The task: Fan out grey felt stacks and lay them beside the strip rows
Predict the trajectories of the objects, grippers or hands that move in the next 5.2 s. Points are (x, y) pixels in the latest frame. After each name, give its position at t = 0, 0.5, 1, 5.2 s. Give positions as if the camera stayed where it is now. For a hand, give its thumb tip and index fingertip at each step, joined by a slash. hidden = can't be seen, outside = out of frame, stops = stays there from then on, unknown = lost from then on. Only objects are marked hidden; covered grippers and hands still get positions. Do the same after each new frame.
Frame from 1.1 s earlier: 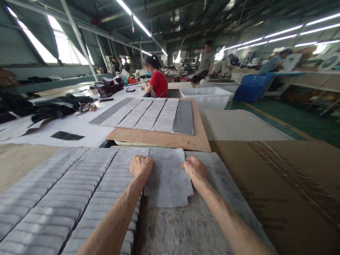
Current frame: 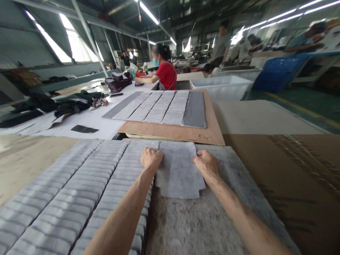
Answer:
left hand: (160, 154)/(158, 157) (163, 154)/(154, 149) (170, 156)/(167, 145) unknown
right hand: (193, 158)/(197, 155) (193, 159)/(197, 155) (192, 161)/(186, 156) unknown

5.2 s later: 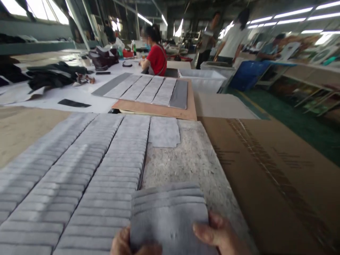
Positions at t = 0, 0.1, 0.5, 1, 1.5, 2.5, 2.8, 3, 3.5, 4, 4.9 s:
grey felt stack with notched corners: (169, 225) (174, 225) (188, 218) (190, 219) (191, 219) (190, 220) (190, 220) (190, 219) (191, 217) stops
right hand: (195, 221)/(185, 221) (195, 215)/(196, 220) (203, 199)/(209, 208) (211, 202)/(216, 193) (206, 202)/(209, 197) (210, 199)/(213, 208) (209, 199)/(212, 207) (209, 199)/(212, 208) (210, 198)/(213, 207) (210, 197)/(208, 185) (209, 198)/(210, 196)

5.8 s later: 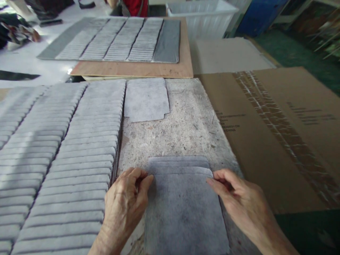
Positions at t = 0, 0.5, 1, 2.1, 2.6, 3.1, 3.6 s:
left hand: (149, 176)/(146, 184) (149, 176)/(145, 186) (147, 176)/(148, 168) (150, 176)/(146, 180) (149, 174)/(145, 184) (149, 175)/(146, 183) (146, 172)/(148, 156)
right hand: (213, 178)/(213, 183) (211, 178)/(213, 185) (214, 178)/(211, 168) (207, 179)/(218, 186) (209, 175)/(217, 187) (208, 176)/(218, 188) (210, 173)/(205, 153)

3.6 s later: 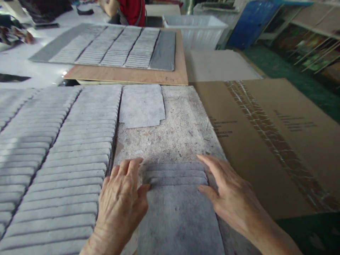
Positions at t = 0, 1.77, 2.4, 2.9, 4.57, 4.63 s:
grey felt stack with notched corners: (178, 212) (179, 198) (181, 201) hidden (146, 125) (146, 125)
left hand: (141, 181)/(143, 163) (147, 191)/(143, 180) (143, 197)/(145, 202) unknown
right hand: (205, 181)/(200, 160) (204, 180)/(203, 181) (207, 188)/(214, 193) unknown

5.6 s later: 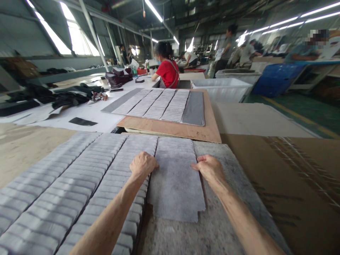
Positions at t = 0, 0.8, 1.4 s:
right hand: (193, 165)/(198, 161) (193, 165)/(198, 162) (192, 170)/(180, 160)

